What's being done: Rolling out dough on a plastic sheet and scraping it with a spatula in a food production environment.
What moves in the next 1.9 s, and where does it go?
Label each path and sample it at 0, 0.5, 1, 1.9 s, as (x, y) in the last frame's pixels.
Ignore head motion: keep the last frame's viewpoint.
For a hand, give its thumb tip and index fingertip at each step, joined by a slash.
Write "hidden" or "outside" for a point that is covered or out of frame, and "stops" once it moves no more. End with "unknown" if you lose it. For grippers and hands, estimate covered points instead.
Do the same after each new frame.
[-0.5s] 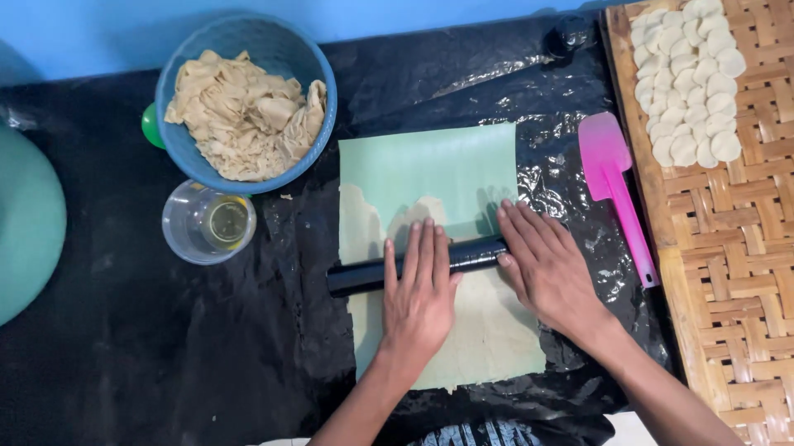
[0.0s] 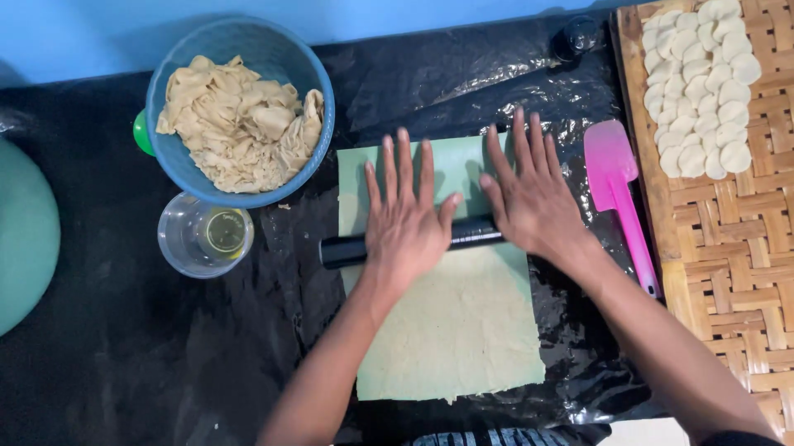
black rolling pin: (414, 242) (427, 245) (417, 256) (428, 211)
left hand: (457, 195)/(423, 144) (450, 258)/(441, 225) (453, 268)/(442, 221) (463, 178)/(429, 125)
right hand: (485, 180)/(493, 129) (508, 131)/(520, 100) (499, 207)/(515, 164) (498, 120)/(518, 80)

